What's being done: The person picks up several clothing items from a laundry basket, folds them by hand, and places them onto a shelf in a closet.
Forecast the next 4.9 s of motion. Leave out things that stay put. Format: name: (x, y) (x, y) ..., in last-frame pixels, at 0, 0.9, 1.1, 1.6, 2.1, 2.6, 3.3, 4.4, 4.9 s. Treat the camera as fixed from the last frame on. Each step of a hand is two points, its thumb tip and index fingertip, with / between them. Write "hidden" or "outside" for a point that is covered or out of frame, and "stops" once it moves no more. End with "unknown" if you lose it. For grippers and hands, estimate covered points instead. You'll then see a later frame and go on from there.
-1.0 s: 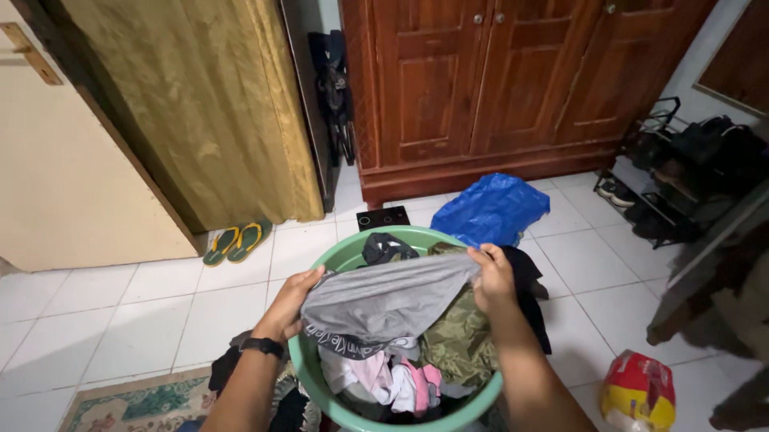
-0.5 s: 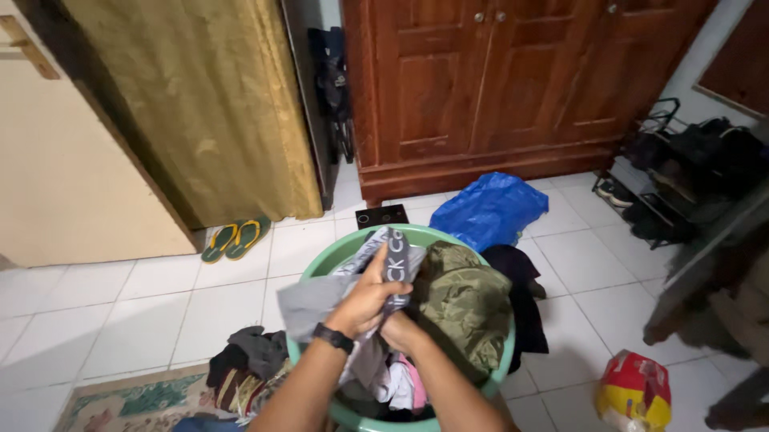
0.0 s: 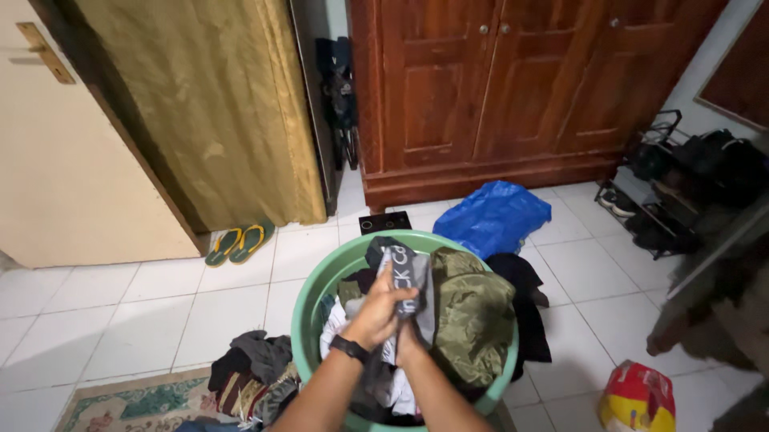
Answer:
gray Calvin Klein underwear: (406, 294) (401, 293) (396, 272) (400, 273) (409, 304) (399, 313) (376, 294) (350, 323) (356, 303)
left hand: (419, 297)/(415, 253) (347, 263)/(334, 250) (335, 253)/(313, 243) (403, 272)/(397, 253) (368, 321)/(361, 317) (322, 307)/(334, 296) (369, 240)/(369, 229) (336, 300)/(355, 296) (321, 265)/(333, 247)
right hand: (388, 296)/(374, 295) (453, 269)/(456, 265) (478, 264)/(487, 261) (394, 291)/(407, 244) (440, 226)/(437, 212) (479, 228)/(467, 220) (378, 248)/(365, 246) (350, 279)/(357, 259) (357, 267)/(367, 278)

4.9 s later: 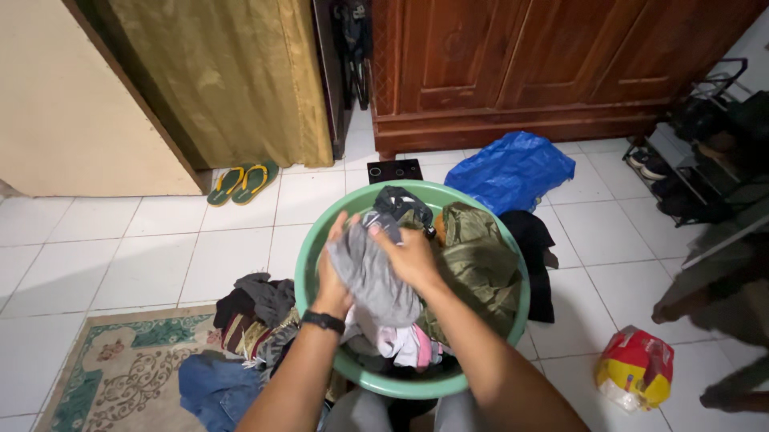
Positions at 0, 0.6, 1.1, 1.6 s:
gray Calvin Klein underwear: (373, 271) (381, 267) (404, 266) (408, 277)
left hand: (337, 230)/(349, 211) (361, 250)/(371, 244) (358, 278)/(354, 275) (353, 304)/(344, 317)
right hand: (375, 233)/(383, 245) (385, 263)/(386, 258) (410, 250)/(407, 249) (414, 263)/(412, 256)

